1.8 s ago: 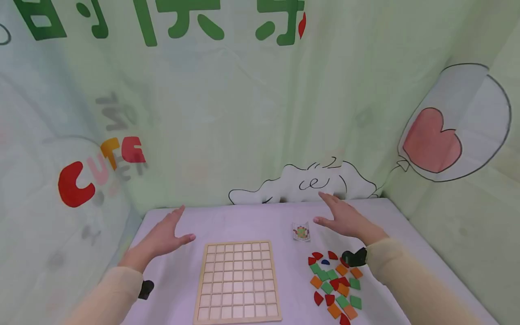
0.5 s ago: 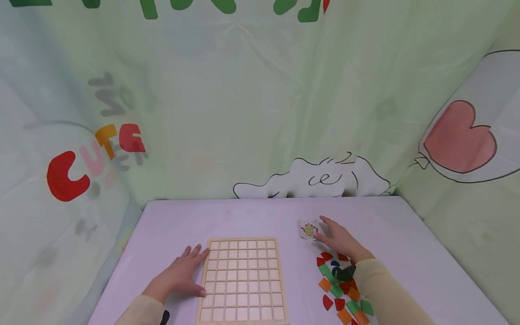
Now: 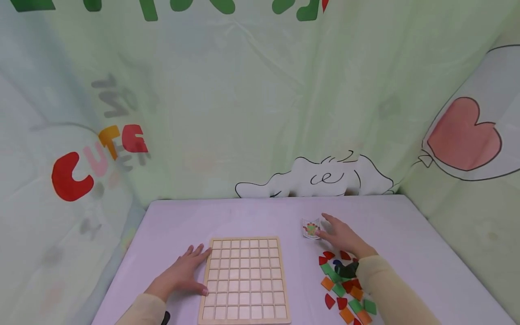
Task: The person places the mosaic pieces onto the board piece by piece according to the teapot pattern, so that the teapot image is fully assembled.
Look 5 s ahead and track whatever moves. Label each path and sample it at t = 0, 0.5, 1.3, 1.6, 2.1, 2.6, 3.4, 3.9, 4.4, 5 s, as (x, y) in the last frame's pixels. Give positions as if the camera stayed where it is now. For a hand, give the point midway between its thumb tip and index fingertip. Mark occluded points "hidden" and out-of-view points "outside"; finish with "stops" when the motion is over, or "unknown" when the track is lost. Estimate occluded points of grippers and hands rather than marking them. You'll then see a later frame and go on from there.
teapot pattern card: (311, 229) (312, 229) (310, 232) (304, 240) (294, 253) (293, 252) stops
blue semicircle tile: (336, 262) (336, 262) (336, 262) (336, 262) (336, 262) (336, 262) (336, 262) (335, 261) (335, 255) (305, 237)
right hand: (330, 224) (329, 228) (326, 234) (319, 241) (310, 253) (310, 252) (347, 258) (348, 263) (348, 257) (317, 239)

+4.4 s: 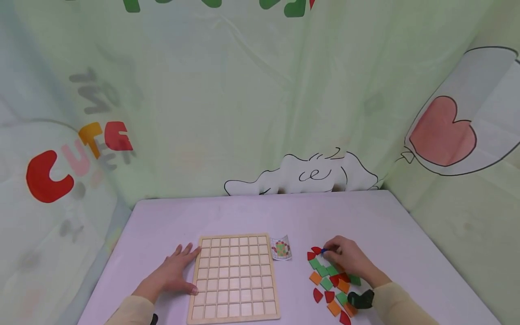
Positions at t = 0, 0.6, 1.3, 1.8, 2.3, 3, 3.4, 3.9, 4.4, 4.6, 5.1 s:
blue semicircle tile: (323, 250) (294, 233) (247, 237) (235, 240) stops
right hand: (335, 251) (306, 235) (260, 238) (248, 240) (245, 242) (247, 244) (249, 241) (265, 234) (316, 237) (331, 242) (339, 261)

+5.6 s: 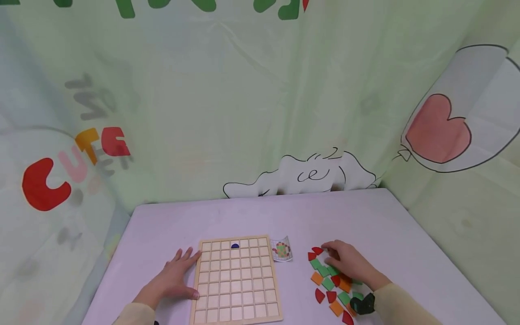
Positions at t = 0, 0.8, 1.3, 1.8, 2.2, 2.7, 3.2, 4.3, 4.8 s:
red quarter-circle tile: (317, 250) (317, 249) (317, 247) (312, 240) (280, 240) (242, 243) (228, 248) (225, 254) (225, 255)
right hand: (333, 255) (328, 250) (329, 248) (324, 240) (293, 239) (255, 243) (241, 249) (241, 250) (251, 240)

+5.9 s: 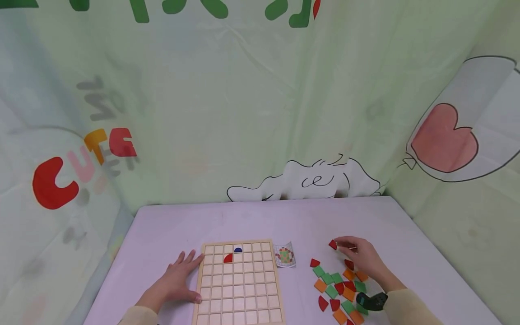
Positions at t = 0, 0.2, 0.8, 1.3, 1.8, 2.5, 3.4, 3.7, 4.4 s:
orange square tile: (362, 275) (362, 275) (362, 275) (364, 275) (360, 271) (315, 256) (253, 249) (244, 254) (239, 256)
right hand: (348, 245) (362, 257) (376, 275) (378, 274) (374, 270) (328, 256) (267, 249) (257, 252) (253, 256)

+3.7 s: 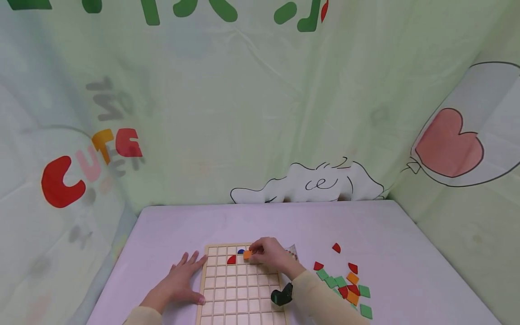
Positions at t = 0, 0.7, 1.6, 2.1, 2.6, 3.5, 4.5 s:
right hand: (261, 254) (257, 258) (260, 254) (304, 245) (350, 256) (349, 248) (344, 247)

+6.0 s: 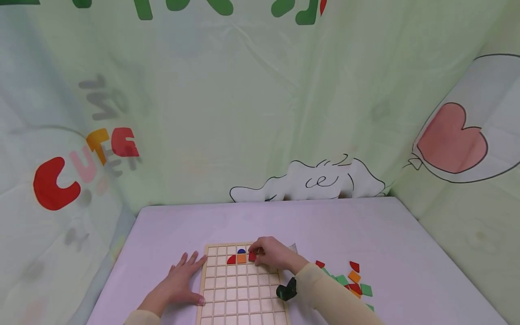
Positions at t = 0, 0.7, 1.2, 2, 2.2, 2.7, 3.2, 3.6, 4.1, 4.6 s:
right hand: (263, 257) (262, 257) (261, 258) (267, 255) (278, 251) (329, 246) (365, 267) (380, 286) stops

